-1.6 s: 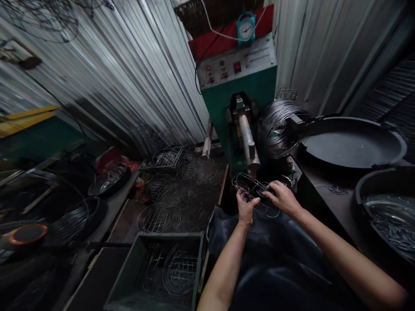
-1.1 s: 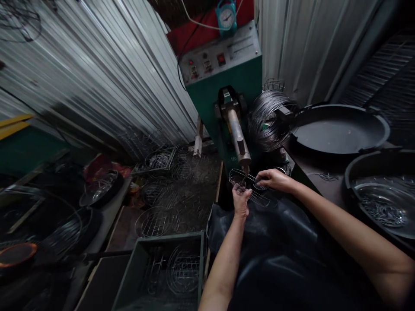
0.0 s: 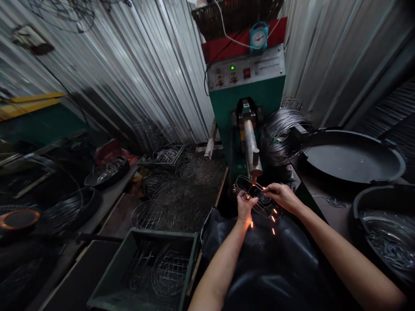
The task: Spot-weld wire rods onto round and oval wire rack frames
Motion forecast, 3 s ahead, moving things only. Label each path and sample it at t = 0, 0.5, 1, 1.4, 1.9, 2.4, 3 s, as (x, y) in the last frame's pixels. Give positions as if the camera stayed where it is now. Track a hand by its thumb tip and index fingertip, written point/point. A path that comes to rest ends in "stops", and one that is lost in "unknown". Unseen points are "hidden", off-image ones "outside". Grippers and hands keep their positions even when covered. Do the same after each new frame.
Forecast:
round wire rack: (257, 196) (256, 197) (254, 193) (254, 193) (253, 193) (242, 215) (242, 235)
left hand: (256, 198)/(244, 191) (246, 196)/(245, 197) (242, 191)/(243, 193) (243, 192)/(244, 194) (241, 192)/(242, 194) (223, 209)/(228, 213) (240, 227)/(236, 219)
right hand: (264, 192)/(262, 194) (271, 197)/(265, 191) (262, 185)/(257, 182) (263, 185)/(258, 183) (262, 187)/(258, 184) (258, 221)/(255, 214) (269, 235)/(269, 233)

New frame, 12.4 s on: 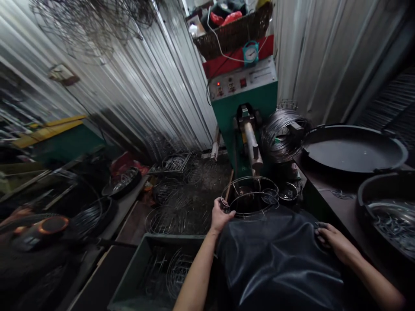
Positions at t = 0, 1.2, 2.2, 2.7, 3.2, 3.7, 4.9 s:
round wire rack: (252, 196) (249, 193) (251, 200) (249, 188) (252, 184) (253, 183) (248, 178)
bunch of small bent wire pieces: (318, 231) (320, 232) (310, 228) (306, 230) (307, 228) (310, 228) (267, 186)
left hand: (234, 211)/(224, 200) (239, 206)/(229, 203) (237, 211)/(232, 214) (235, 197)/(231, 200) (237, 191)/(233, 195) (239, 188)/(235, 193) (234, 180)/(229, 186)
right hand: (317, 229)/(316, 227) (313, 228)/(316, 231) (307, 230)/(308, 228) (305, 235)/(304, 234) (305, 230)/(307, 232) (305, 229)/(309, 231) (264, 188)/(263, 188)

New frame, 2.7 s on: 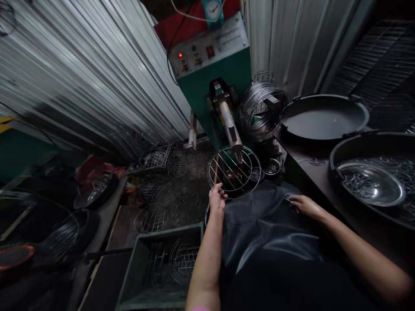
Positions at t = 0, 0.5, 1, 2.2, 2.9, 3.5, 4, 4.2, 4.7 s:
round wire rack: (234, 171) (236, 167) (237, 166) (232, 161) stops
bunch of small bent wire pieces: (290, 200) (291, 197) (292, 197) (251, 167) (246, 167) (247, 165) (256, 166) (271, 180) (254, 170)
left hand: (221, 183)/(218, 187) (222, 176)/(218, 181) (224, 173)/(220, 179) (217, 166)/(214, 172) stops
right hand: (289, 204)/(288, 204) (288, 200)/(291, 201) (288, 199)/(292, 200) (248, 168)/(247, 169) (244, 168)/(244, 169) (245, 167)/(244, 167) (255, 164)/(254, 165) (271, 180)/(270, 177) (253, 170)/(253, 164)

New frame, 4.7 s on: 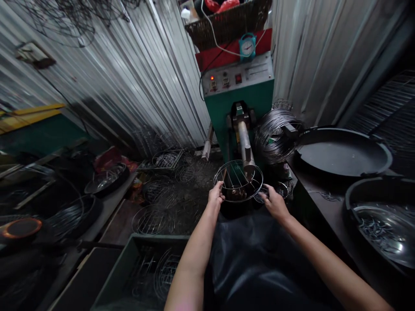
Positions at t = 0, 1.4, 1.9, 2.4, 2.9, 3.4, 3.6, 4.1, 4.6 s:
bunch of small bent wire pieces: (263, 193) (297, 228) (301, 232) (289, 206) (256, 183) (255, 190) (255, 190) (255, 188) (254, 185)
right hand: (261, 193)/(262, 186) (297, 237)/(294, 235) (301, 239)/(299, 234) (287, 206)/(283, 206) (257, 185)/(254, 184) (251, 191)/(251, 193) (252, 189)/(252, 191) (252, 188)/(251, 190) (251, 186)/(251, 187)

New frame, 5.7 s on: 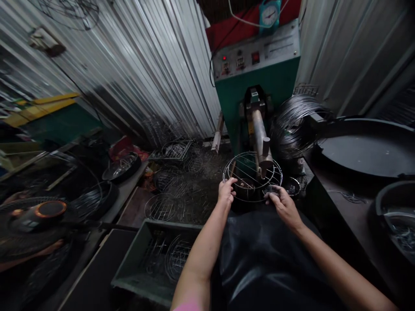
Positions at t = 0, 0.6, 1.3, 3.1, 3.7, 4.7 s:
bunch of small bent wire pieces: (271, 192) (268, 189) (267, 189) (301, 224) (267, 187) (268, 188)
left hand: (237, 178)/(229, 181) (235, 176)/(227, 176) (237, 173)/(229, 175) (236, 169)/(231, 176) (235, 176)/(228, 181) (238, 178)/(231, 182)
right hand: (272, 193)/(270, 191) (269, 189)/(267, 188) (265, 189)/(263, 190) (300, 226)/(297, 222) (264, 187)/(262, 187) (267, 188)/(264, 189)

